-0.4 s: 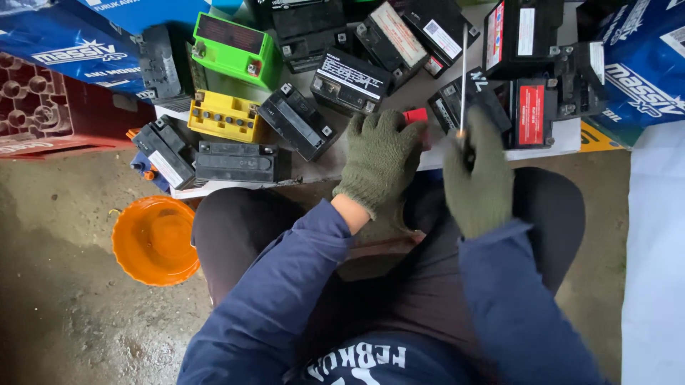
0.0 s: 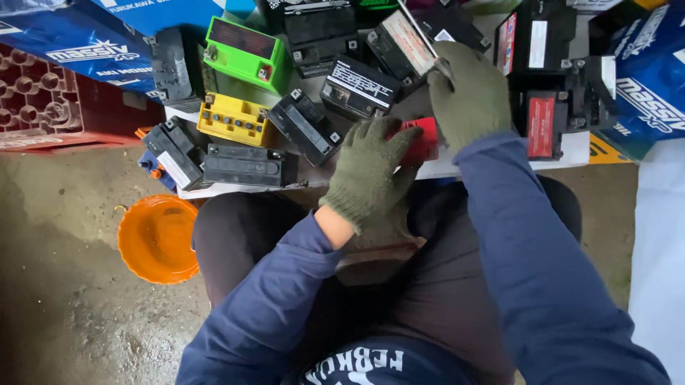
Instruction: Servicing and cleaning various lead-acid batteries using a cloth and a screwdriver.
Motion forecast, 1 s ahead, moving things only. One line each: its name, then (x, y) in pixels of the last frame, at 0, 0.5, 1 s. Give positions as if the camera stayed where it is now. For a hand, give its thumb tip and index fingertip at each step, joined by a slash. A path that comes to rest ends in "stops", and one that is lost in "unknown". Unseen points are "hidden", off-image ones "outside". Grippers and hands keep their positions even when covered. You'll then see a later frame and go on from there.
screwdriver with metal shaft: (427, 45) (397, 45) (396, 44)
left hand: (416, 165)/(418, 132) (396, 137)/(402, 111) (380, 133)/(381, 111)
right hand: (439, 73)/(436, 49) (420, 75)/(414, 50) (409, 76)/(417, 49)

